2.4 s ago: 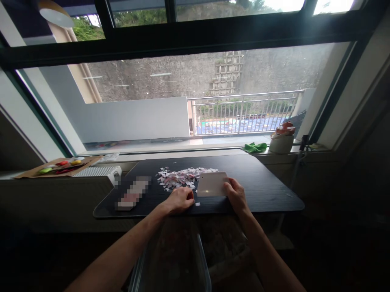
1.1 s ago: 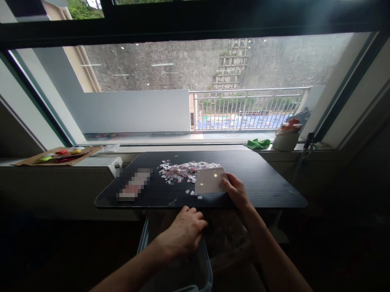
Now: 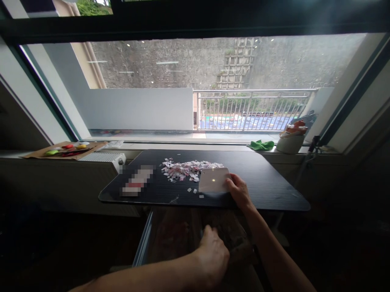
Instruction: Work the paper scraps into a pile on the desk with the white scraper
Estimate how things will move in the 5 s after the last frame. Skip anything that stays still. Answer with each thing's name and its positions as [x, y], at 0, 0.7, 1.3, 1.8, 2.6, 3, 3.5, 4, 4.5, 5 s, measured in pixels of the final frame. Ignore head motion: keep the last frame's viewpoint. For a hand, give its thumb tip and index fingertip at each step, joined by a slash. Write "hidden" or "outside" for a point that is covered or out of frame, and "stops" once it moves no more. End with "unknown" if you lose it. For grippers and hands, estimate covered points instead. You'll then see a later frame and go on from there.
white rectangular scraper: [214, 180] [216, 179] [216, 182] [216, 181] [209, 184] [224, 183] [221, 181] [205, 181] [214, 183] [223, 185]
clear bin with pale scraps: [224, 240] [226, 251] [226, 243] stops
clear bin with reddish scraps: [169, 245] [169, 245] [165, 252] [166, 245] stops
left hand: [215, 277]/[219, 264] outside [199, 242]/[194, 233] [181, 198]/[179, 205] [165, 185]/[166, 186] stops
right hand: [226, 178]/[223, 176] [229, 177]/[226, 175] [229, 179]/[225, 176] [230, 178]/[226, 176] [223, 180]/[219, 176] [239, 179]/[234, 175] [234, 176]/[230, 174] [219, 176]/[215, 174] [226, 179]/[222, 176] [235, 180]/[232, 178]

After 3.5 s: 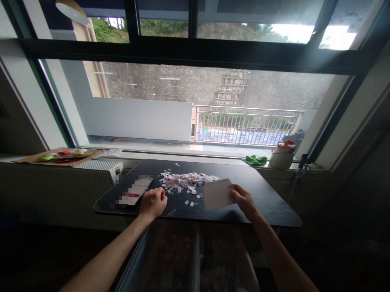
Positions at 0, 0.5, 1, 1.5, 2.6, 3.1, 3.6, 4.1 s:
white rectangular scraper: [218, 194] [203, 193] [211, 195] [220, 198] [210, 196] [209, 197] [228, 200] [230, 203]
right hand: [231, 189]/[227, 187] [216, 188]/[212, 186] [223, 192]/[219, 189] [232, 194]/[229, 192] [225, 194]/[222, 190] [224, 195]/[221, 191] [240, 199]/[238, 195] [244, 202]/[241, 202]

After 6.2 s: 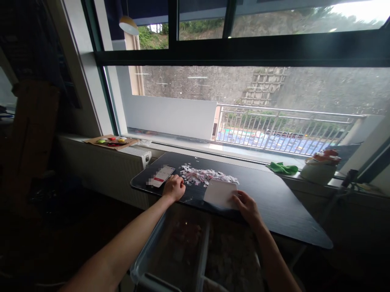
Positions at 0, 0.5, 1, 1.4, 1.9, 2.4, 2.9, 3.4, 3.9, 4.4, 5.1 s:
white rectangular scraper: [221, 194] [218, 197] [220, 198] [227, 191] [225, 191] [238, 193] [236, 200] [227, 186] [217, 186] stops
right hand: [232, 195]/[231, 192] [231, 198]/[229, 195] [233, 198]/[230, 195] [240, 193]/[238, 191] [239, 194]/[237, 189] [253, 195]/[248, 191] [251, 198]/[245, 193] [238, 189]/[237, 185] [229, 189]/[227, 184] stops

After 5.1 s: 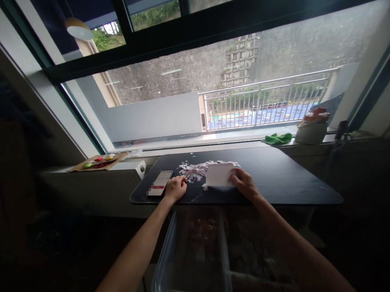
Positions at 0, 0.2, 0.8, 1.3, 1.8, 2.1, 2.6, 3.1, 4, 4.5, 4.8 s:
white rectangular scraper: [220, 174] [219, 174] [217, 179] [217, 183] [214, 184] [216, 179] [212, 183] [204, 183] [214, 185] stops
right hand: [232, 175]/[230, 171] [232, 174]/[229, 171] [229, 177]/[226, 173] [229, 178]/[225, 175] [225, 181]/[222, 177] [227, 177]/[225, 173] [224, 182]/[221, 178] [214, 183]/[213, 180] [227, 180]/[222, 179] stops

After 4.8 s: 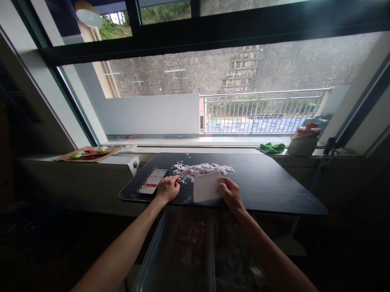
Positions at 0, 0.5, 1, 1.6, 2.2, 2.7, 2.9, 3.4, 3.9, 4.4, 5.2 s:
white rectangular scraper: [207, 187] [205, 178] [198, 177] [190, 187] [195, 185] [199, 174] [195, 174] [194, 180] [192, 182] [191, 184] [190, 187]
left hand: [176, 183]/[178, 183] [176, 183]/[178, 184] [176, 183]/[179, 183] [140, 179]/[143, 176] [137, 181]/[139, 177] stops
right hand: [221, 184]/[216, 182] [215, 183]/[214, 177] [207, 182]/[206, 178] [201, 189]/[201, 185] [207, 186]/[205, 183] [207, 179]/[208, 176] [204, 179]/[204, 175] [205, 182]/[203, 178] [203, 183]/[201, 179] [203, 184]/[200, 182] [203, 185]/[199, 183]

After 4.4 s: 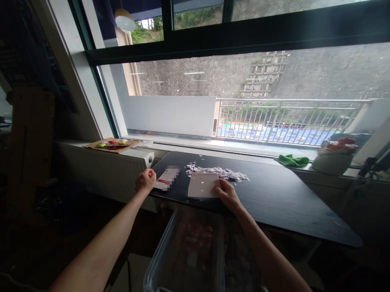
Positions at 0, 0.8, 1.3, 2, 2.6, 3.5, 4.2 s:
white rectangular scraper: [203, 186] [202, 189] [204, 189] [236, 175] [226, 182] [229, 183] [230, 184]
right hand: [215, 188]/[212, 185] [215, 189]/[211, 186] [218, 188]/[214, 185] [246, 181]/[245, 177] [239, 185]/[236, 181] [243, 185]/[239, 181] [245, 186]/[239, 182]

